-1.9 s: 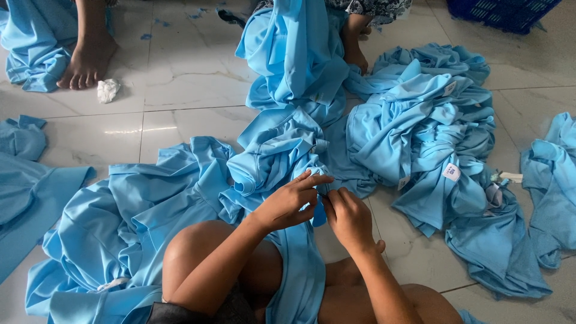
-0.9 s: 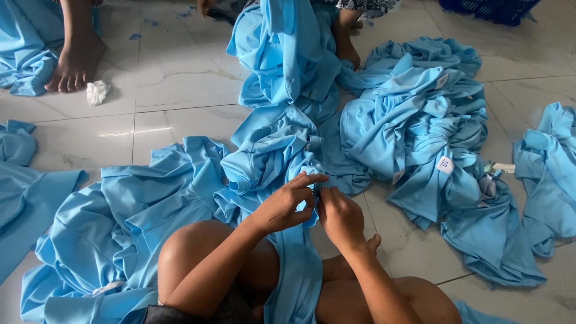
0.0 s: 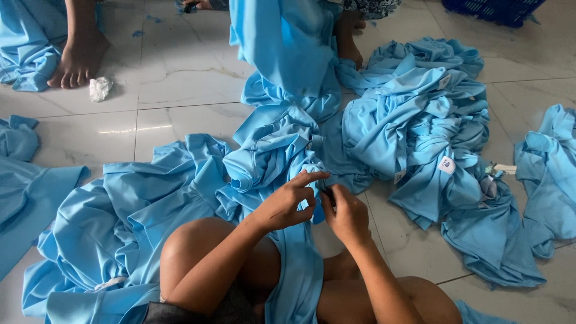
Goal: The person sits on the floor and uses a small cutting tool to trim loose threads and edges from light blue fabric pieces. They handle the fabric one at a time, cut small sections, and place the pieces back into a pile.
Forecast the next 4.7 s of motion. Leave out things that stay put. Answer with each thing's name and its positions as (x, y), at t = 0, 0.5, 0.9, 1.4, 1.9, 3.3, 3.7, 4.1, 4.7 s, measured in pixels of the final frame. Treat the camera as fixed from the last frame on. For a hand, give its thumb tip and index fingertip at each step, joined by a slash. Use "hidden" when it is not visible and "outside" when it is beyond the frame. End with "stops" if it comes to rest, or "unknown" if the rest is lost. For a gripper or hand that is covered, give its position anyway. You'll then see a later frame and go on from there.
light blue shirt: (279, 173) (281, 174) (284, 186) (279, 187) (278, 189) (278, 177) (291, 192) (276, 191) (274, 187)
small black thread snips: (328, 193) (341, 195) (342, 191) (342, 191) (352, 189) (352, 182) (356, 192) (341, 216) (351, 201)
left hand: (313, 207)/(314, 208) (313, 209)/(315, 207) (198, 221)/(178, 235) (197, 222)/(175, 228) (190, 213)/(172, 229) (215, 229)/(214, 212) (275, 200)/(272, 178) (304, 212)/(320, 199) (314, 203)/(319, 203)
right hand: (323, 195)/(328, 196) (335, 193)/(337, 189) (336, 193)/(339, 190) (336, 192)/(337, 189) (343, 186)/(346, 180) (342, 184)/(345, 180) (342, 197)/(346, 188) (328, 217)/(330, 213) (341, 202)/(337, 205)

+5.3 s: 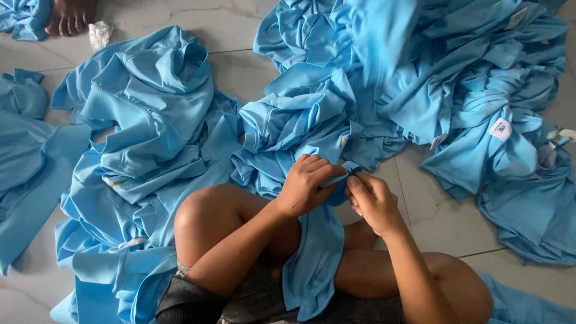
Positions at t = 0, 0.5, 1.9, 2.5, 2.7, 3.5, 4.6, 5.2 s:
light blue shirt: (301, 151) (297, 152) (341, 183) (363, 165) (362, 170) (362, 172) (353, 191) (350, 193)
small black thread snips: (375, 173) (366, 172) (442, 186) (365, 194) (368, 195) (382, 196) (372, 186) (368, 191)
left hand: (340, 177)/(344, 173) (338, 177)/(341, 171) (264, 151)/(264, 147) (346, 182)/(344, 177) (352, 192)/(351, 187) (360, 191)/(356, 194) (353, 173)/(357, 181) (353, 173)/(358, 179)
right hand: (350, 176)/(347, 198) (353, 171)/(350, 167) (424, 184)/(426, 175) (349, 191)/(353, 171) (354, 192)/(355, 196) (369, 185)/(366, 187) (372, 186)/(368, 187) (362, 191)/(365, 187)

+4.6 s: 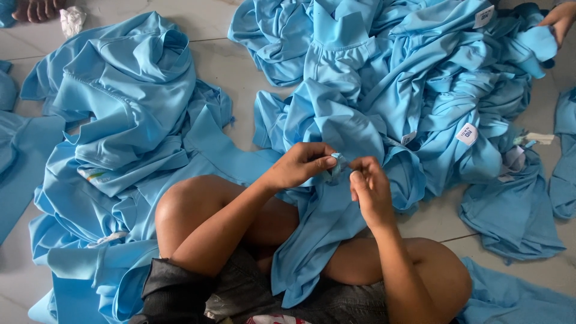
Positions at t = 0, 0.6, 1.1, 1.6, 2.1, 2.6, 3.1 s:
small black thread snips: (354, 170) (350, 175) (352, 176) (351, 177) (353, 177) (353, 178) (346, 179)
right hand: (354, 171)/(350, 172) (344, 176)/(347, 173) (347, 176)/(349, 175) (346, 175)/(348, 173) (347, 173)/(346, 173) (347, 175)/(350, 173) (338, 178)/(346, 176)

